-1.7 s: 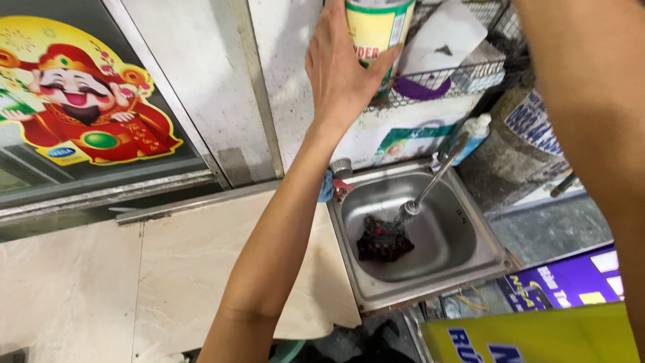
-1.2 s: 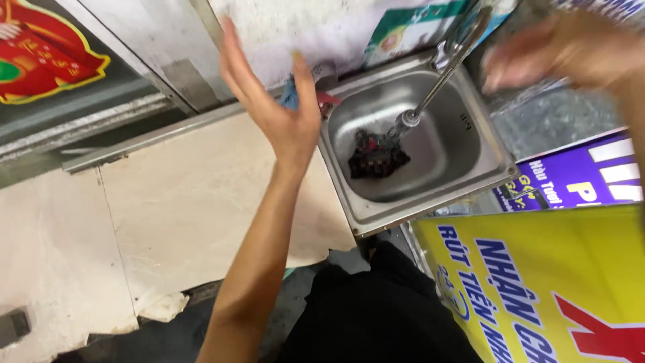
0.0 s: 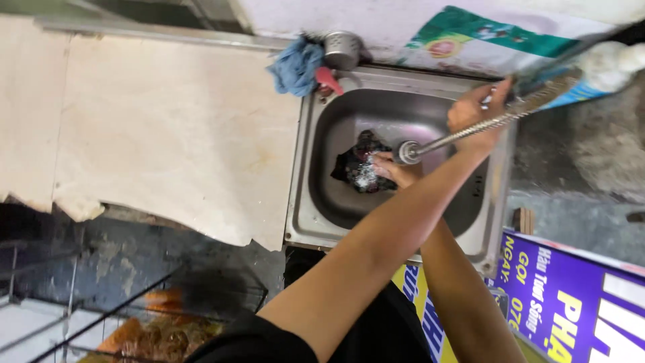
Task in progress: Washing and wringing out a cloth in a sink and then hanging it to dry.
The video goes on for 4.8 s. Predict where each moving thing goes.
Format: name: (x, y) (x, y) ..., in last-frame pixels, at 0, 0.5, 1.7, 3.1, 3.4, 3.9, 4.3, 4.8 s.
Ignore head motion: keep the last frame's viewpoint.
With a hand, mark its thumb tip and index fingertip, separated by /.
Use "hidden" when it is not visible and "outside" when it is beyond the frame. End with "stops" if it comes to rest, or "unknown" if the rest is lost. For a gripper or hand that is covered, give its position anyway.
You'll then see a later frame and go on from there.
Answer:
dark grey patterned cloth: (367, 156) (359, 156) (352, 157) (352, 178) (346, 140) (386, 195) (377, 198) (358, 121)
dark maroon cloth: (355, 169) (349, 169) (357, 170) (356, 193) (336, 158) (373, 191) (367, 194) (344, 131)
chrome tap handle: (490, 99) (477, 98) stops
left hand: (508, 82)/(493, 92) (490, 167)/(480, 158) (277, 181)/(259, 162) (277, 179)/(257, 157) stops
right hand: (376, 161)/(375, 157) (367, 170)/(355, 156) (365, 149)/(372, 148) (354, 163)/(368, 164) (340, 180)/(335, 165) (384, 156)/(388, 150) (365, 173)/(378, 180) (336, 165)/(337, 142)

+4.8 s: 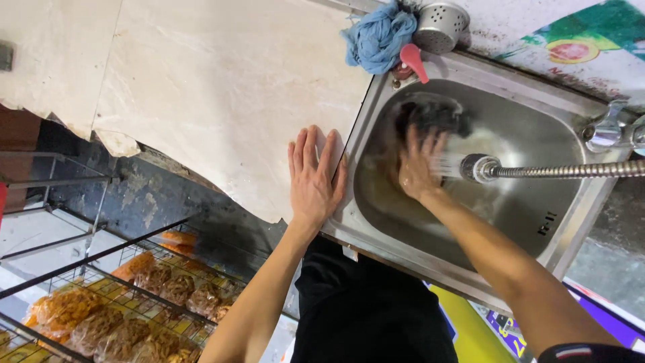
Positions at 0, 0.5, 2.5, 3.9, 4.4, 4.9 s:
dark grey patterned cloth: (435, 117) (416, 157) (460, 201) (411, 149) (427, 154) (428, 171)
dark maroon cloth: (413, 123) (425, 191) (443, 193) (390, 177) (424, 181) (420, 196)
left hand: (342, 162)/(331, 131) (341, 159)/(330, 130) (345, 161)/(335, 129) (346, 164)/(336, 132) (435, 155)/(428, 144) (436, 151)/(446, 154)
right hand: (395, 158)/(404, 134) (423, 144)/(430, 136) (472, 176)/(473, 168) (426, 160)/(434, 144) (435, 167)/(440, 151) (437, 164)/(434, 170)

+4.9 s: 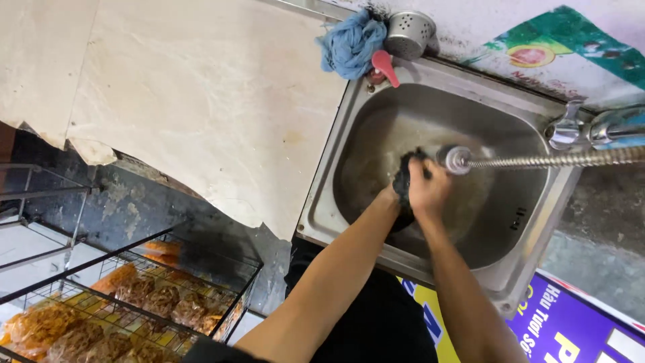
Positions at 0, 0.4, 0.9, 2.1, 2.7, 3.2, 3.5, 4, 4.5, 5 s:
dark grey patterned cloth: (407, 176) (411, 149) (424, 169) (447, 203) (460, 192) (464, 198) (484, 173) (445, 166) (425, 147) (407, 136)
dark maroon cloth: (403, 202) (407, 172) (419, 182) (404, 202) (388, 190) stops
flexible metal faucet hose: (554, 160) (554, 160) (554, 160) (554, 160) (537, 46) (599, 8) (583, 17) stops
left hand: (414, 157)/(424, 160) (401, 151)/(406, 149) (420, 145)/(420, 146) (417, 178)/(402, 170) (489, 76)/(463, 69) (518, 30)/(502, 6) (471, 197)/(482, 158) (441, 186)/(468, 148) (427, 137)/(439, 127) (436, 134)/(439, 114)
right hand: (413, 169)/(411, 176) (415, 143)/(422, 134) (459, 187)/(460, 180) (452, 188)/(450, 200) (467, 204)/(484, 179) (478, 203)/(484, 173) (491, 186)/(502, 146) (450, 154)/(454, 145) (450, 168)/(455, 150) (400, 168)/(413, 152)

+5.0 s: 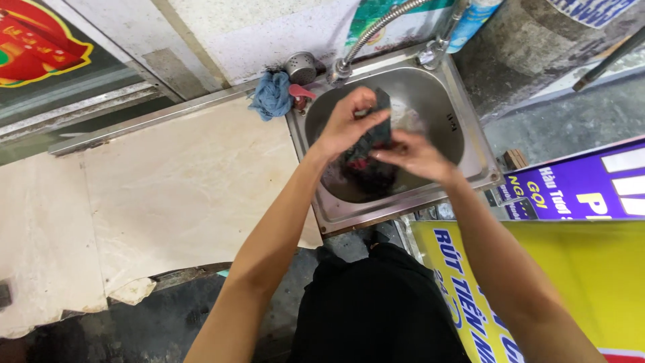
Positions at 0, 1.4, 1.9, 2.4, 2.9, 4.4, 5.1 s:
dark grey patterned cloth: (371, 131) (390, 163) (370, 162) (377, 132) (360, 132) (369, 138) (359, 140)
left hand: (386, 117)/(380, 105) (374, 175)/(369, 177) (361, 140)/(355, 140) (368, 132)/(393, 147) (366, 127)/(376, 124) (367, 163)/(357, 135) (363, 140)/(374, 141)
right hand: (381, 154)/(382, 140) (403, 170)/(408, 171) (381, 141)/(388, 131) (403, 118)/(393, 126) (349, 142)/(361, 140) (386, 135)/(382, 112) (366, 141)/(372, 145)

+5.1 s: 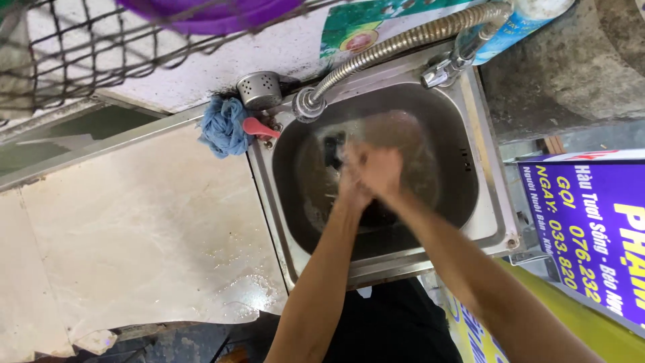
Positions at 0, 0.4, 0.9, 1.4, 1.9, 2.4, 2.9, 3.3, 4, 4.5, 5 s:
dark grey patterned cloth: (338, 156) (341, 170) (329, 176) (341, 163) (358, 172) (343, 172) (338, 180) (349, 144) (337, 157) (354, 156) (344, 169)
left hand: (346, 151)/(357, 153) (349, 154)/(359, 150) (310, 157)/(326, 158) (323, 162)/(339, 171) (356, 143)/(365, 143) (344, 158)/(360, 148) (332, 164)/(347, 156) (304, 168)/(306, 161) (320, 175)/(359, 174) (351, 142)/(366, 143) (348, 156)/(351, 150)
right hand: (341, 165)/(350, 167) (331, 170)/(337, 167) (346, 139)/(351, 144) (363, 163)/(359, 150) (338, 178)/(348, 169) (343, 154)/(353, 162) (338, 154)/(341, 155) (376, 136)/(386, 118) (332, 160)/(331, 156) (338, 177)/(355, 174) (347, 157)/(354, 157)

